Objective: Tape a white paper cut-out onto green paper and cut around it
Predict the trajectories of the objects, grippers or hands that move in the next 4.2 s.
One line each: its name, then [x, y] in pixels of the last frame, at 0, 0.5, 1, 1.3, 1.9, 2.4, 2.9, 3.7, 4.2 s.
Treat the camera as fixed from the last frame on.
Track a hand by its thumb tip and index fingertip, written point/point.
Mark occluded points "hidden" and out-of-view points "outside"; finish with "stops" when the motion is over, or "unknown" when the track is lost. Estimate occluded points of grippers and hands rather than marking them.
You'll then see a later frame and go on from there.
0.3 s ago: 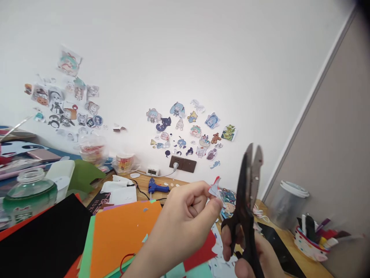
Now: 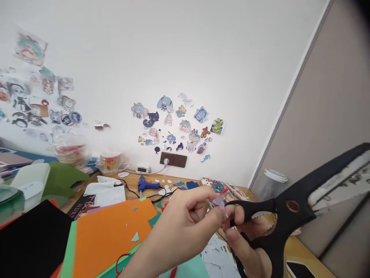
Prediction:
large black-handled scissors: [292, 207] [335, 222] [302, 209] [304, 209] [262, 191] [307, 216] [356, 266] [315, 218] [224, 187]
small red cut-out with white paper template: [219, 202] [224, 199] [230, 210] [226, 216] [214, 202] [223, 202] [232, 212] [223, 200] hidden
left hand: [220, 206]/[207, 219] [227, 209]/[217, 220] [232, 229]/[236, 227] [220, 214]/[222, 220] [218, 194]/[215, 204] [225, 197]/[224, 196] [225, 209]/[232, 213] [214, 199]/[221, 203] [201, 212]/[199, 210]
right hand: [223, 225]/[235, 225] [230, 212]/[250, 225] [230, 216]/[245, 225] [228, 215]/[245, 221] [233, 238]/[226, 213] [226, 208]/[241, 213] [233, 212]/[252, 222] [231, 207]/[245, 215] [215, 192]/[219, 194]

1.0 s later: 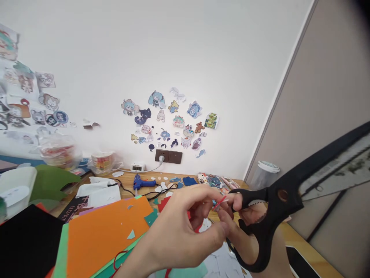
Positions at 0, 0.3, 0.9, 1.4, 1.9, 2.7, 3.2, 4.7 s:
large black-handled scissors: [283, 196] [286, 196] [247, 181] [290, 203] [330, 247] [295, 204] [215, 180] [235, 225]
small red cut-out with white paper template: [220, 202] [217, 208] [204, 196] [214, 194] [221, 203] [213, 192] hidden hidden
left hand: [221, 220]/[225, 217] [210, 207]/[212, 212] [208, 187]/[205, 197] [214, 190]/[214, 188] [215, 201]/[221, 205] [204, 192]/[211, 196] [196, 205]/[194, 203] [192, 213]/[191, 210]
right hand: [220, 208]/[234, 215] [219, 207]/[235, 211] [222, 228]/[217, 205] [217, 200]/[231, 204] [223, 204]/[241, 212] [221, 199]/[235, 205] [208, 186]/[212, 187] [226, 211]/[229, 213]

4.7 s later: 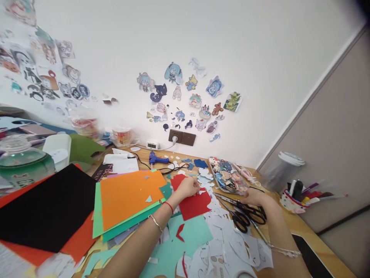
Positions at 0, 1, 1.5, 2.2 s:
red felt sheet: [194, 202] [188, 200] [184, 186] [190, 184]
left hand: [202, 191]/[201, 189] [193, 179]/[193, 174] unknown
right hand: [236, 195]/[238, 197] [198, 209]/[195, 186] [199, 194]/[191, 185] [208, 190]/[196, 184]

